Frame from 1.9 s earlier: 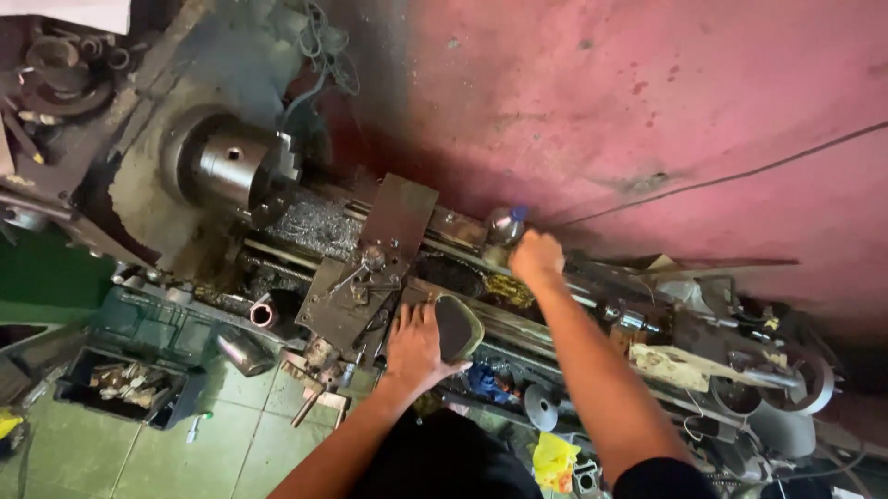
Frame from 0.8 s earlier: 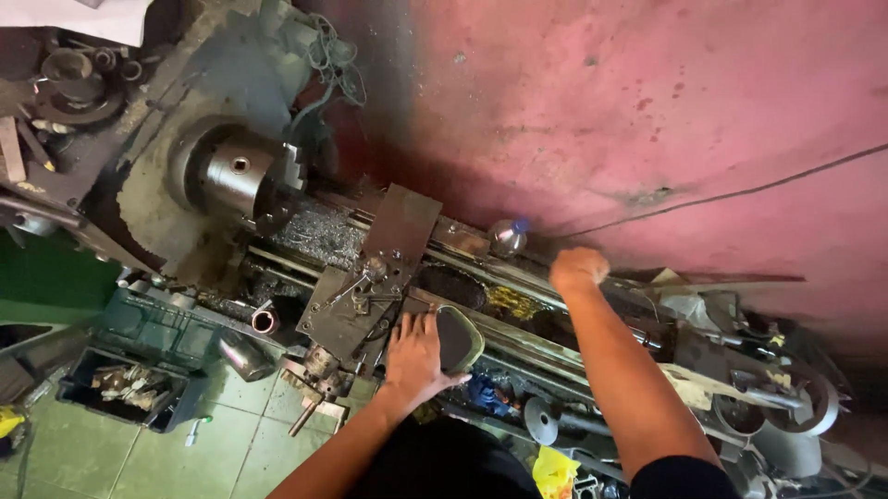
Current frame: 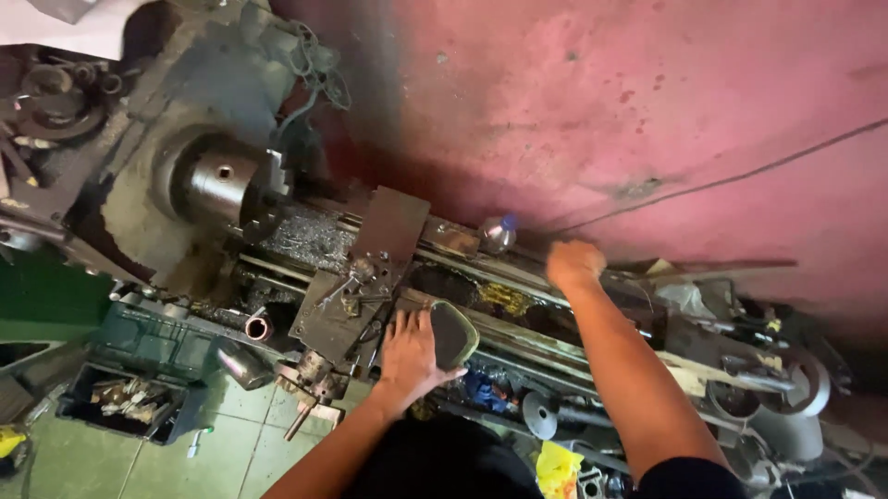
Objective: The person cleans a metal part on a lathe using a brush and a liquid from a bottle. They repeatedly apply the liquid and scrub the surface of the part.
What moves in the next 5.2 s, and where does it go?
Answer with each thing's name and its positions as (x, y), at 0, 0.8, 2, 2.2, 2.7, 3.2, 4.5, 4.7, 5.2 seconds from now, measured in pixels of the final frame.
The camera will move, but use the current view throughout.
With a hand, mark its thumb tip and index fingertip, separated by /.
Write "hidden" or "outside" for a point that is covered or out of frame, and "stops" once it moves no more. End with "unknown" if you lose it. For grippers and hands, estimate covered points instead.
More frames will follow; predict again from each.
small greenish plastic tub: (451, 335) (470, 319) (470, 309) stops
left hand: (459, 378)/(426, 315) (474, 360)/(444, 295) (488, 342)/(440, 284) (486, 342)/(439, 284) (486, 344)/(440, 284) (480, 347)/(438, 284) stops
right hand: (559, 261)/(563, 263) (575, 268)/(577, 264) (587, 272)/(588, 274) (547, 252)/(545, 254) (584, 272)/(592, 270) (518, 265)/(522, 257) (576, 273)/(581, 274) (524, 269)/(533, 264) (599, 275)/(605, 278)

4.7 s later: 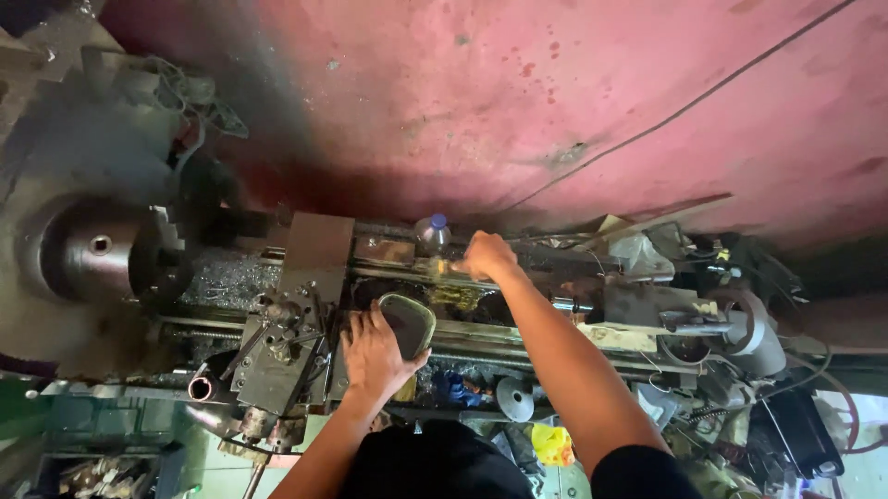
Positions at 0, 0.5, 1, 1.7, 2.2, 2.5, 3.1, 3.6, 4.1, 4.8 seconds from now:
small brush with red handle: (452, 266) (456, 267) (460, 269) (425, 269) (421, 269) (419, 269) (462, 274) (497, 278) (424, 264) (429, 263)
right hand: (459, 271)/(469, 263) (537, 259)/(545, 260) (476, 265)/(484, 258) (431, 269)/(442, 257) (517, 265)/(524, 262) (429, 269)/(441, 253) (483, 261)/(489, 264) (512, 262)/(519, 257) (440, 266)/(445, 253) (439, 259)/(454, 250)

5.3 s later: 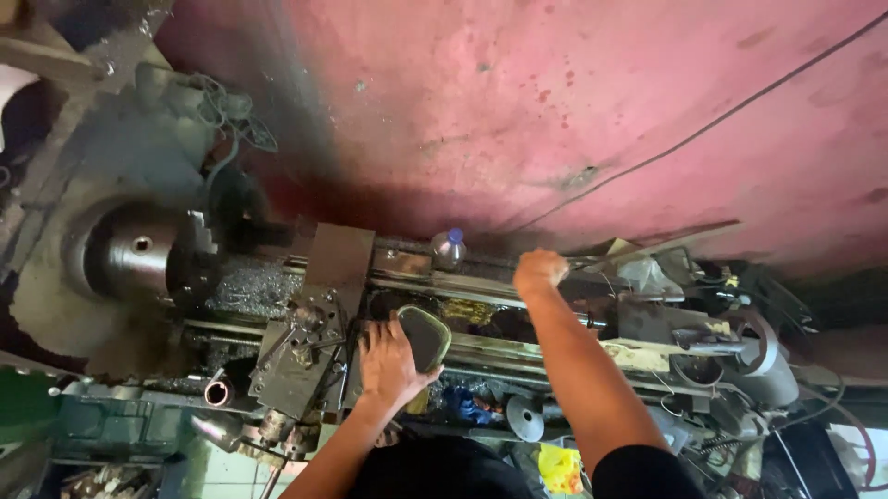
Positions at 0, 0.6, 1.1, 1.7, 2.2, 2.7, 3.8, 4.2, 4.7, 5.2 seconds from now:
small brush with red handle: (479, 281) (517, 287) (452, 282) (456, 303) (458, 306) (486, 281) (433, 280) (525, 291) (446, 279) (461, 278)
right hand: (528, 273)/(535, 274) (526, 274)/(534, 269) (456, 284)/(467, 269) (471, 316)/(483, 300) (468, 319)/(482, 314) (501, 273)/(506, 275) (444, 281)/(450, 269) (532, 273)/(537, 268) (455, 271)/(466, 276) (543, 275)/(552, 273)

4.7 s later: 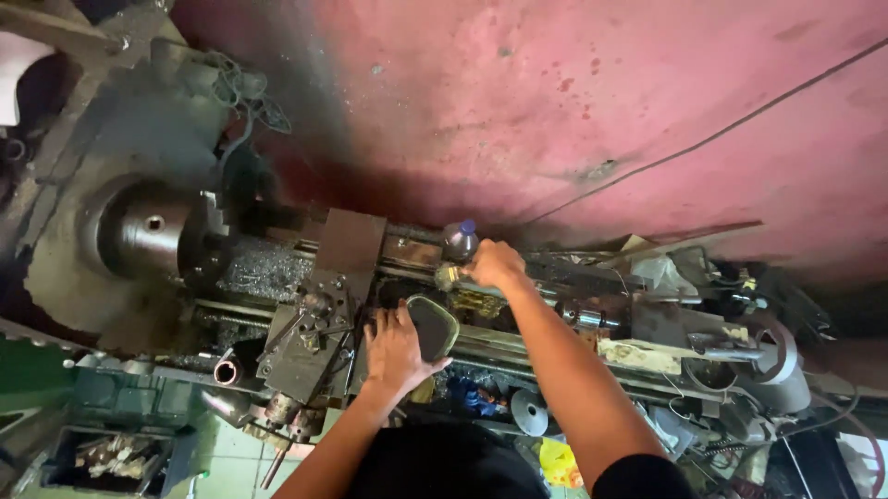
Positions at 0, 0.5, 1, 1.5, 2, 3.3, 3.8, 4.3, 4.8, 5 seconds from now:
small brush with red handle: (457, 273) (472, 273) (488, 272) (454, 272) hidden (437, 338) (439, 283) (456, 275) (402, 258) (430, 268)
small greenish plastic tub: (431, 327) (432, 327) (432, 329) (432, 330) (431, 329) (425, 326) (418, 348) stops
left hand: (444, 367)/(400, 304) (445, 368)/(399, 307) (446, 368)/(400, 307) (446, 369)/(401, 306) (445, 370)/(400, 308) (442, 372)/(401, 308) (430, 388)/(389, 337) (436, 385)/(379, 327) stops
right hand: (466, 265)/(477, 271) (556, 272)/(565, 271) (503, 266)/(509, 260) (471, 268)/(473, 267) (557, 270)/(568, 272) (437, 337)/(451, 336) (450, 292)/(454, 290) (480, 283)/(474, 284) (423, 265)/(412, 265) (454, 276)/(444, 279)

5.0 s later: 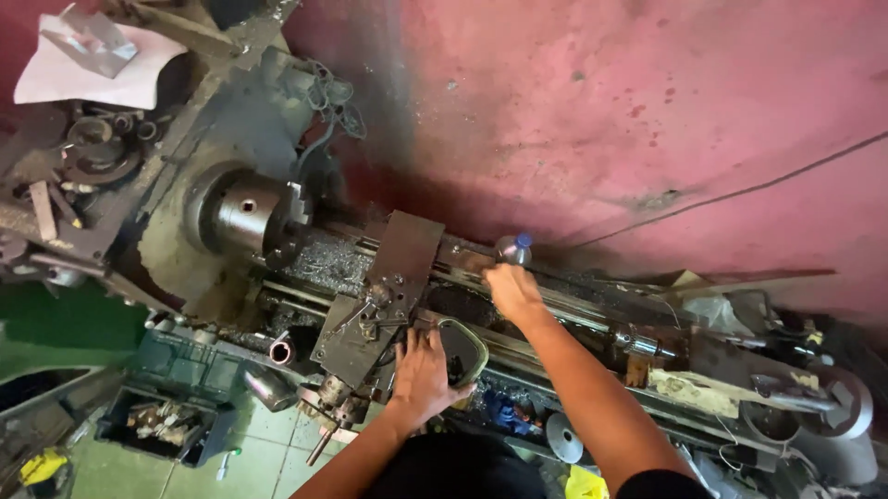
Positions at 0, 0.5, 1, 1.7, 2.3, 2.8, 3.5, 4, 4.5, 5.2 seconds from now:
small brush with red handle: (481, 276) (481, 267) (472, 272) (473, 276) (510, 294) (486, 281) (451, 274) (509, 288) (464, 283) (553, 280)
right hand: (505, 286)/(494, 288) (485, 277)/(477, 261) (472, 263)/(474, 268) (472, 270)/(469, 273) (512, 286)/(510, 290) (476, 280)/(474, 278) (449, 275)/(441, 275) (501, 293)/(499, 288) (456, 291)/(457, 287) (558, 287)/(564, 282)

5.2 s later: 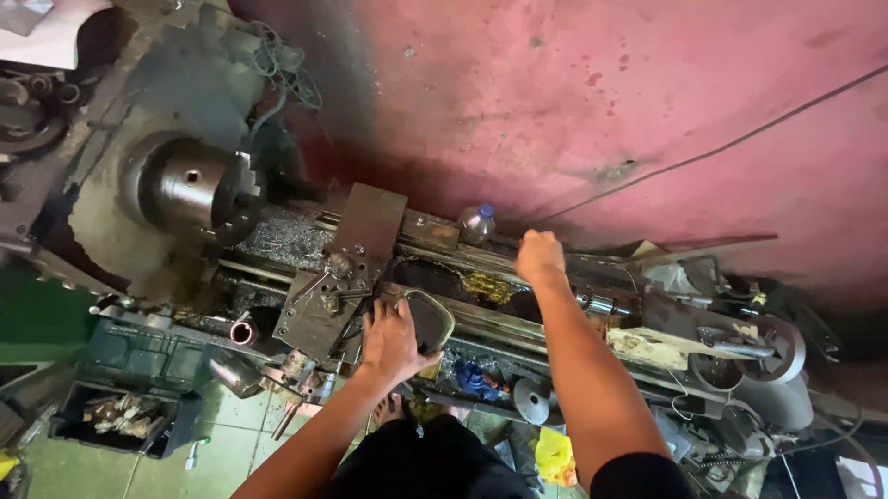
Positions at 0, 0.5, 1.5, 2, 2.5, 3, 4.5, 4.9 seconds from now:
small brush with red handle: (518, 249) (502, 257) (496, 249) (492, 245) (477, 245) (520, 243) (476, 262) (422, 251)
left hand: (441, 366)/(402, 309) (438, 365)/(402, 305) (442, 361)/(398, 300) (447, 367)/(401, 303) (447, 366)/(391, 283) (444, 365)/(390, 290) (446, 362)/(402, 292) (443, 359)/(402, 291)
right hand: (522, 256)/(528, 251) (505, 256)/(506, 248) (524, 248)/(535, 242) (481, 242)/(498, 244) (474, 249)/(486, 255) (520, 246)/(522, 249) (467, 275)/(472, 264) (419, 250)/(419, 251)

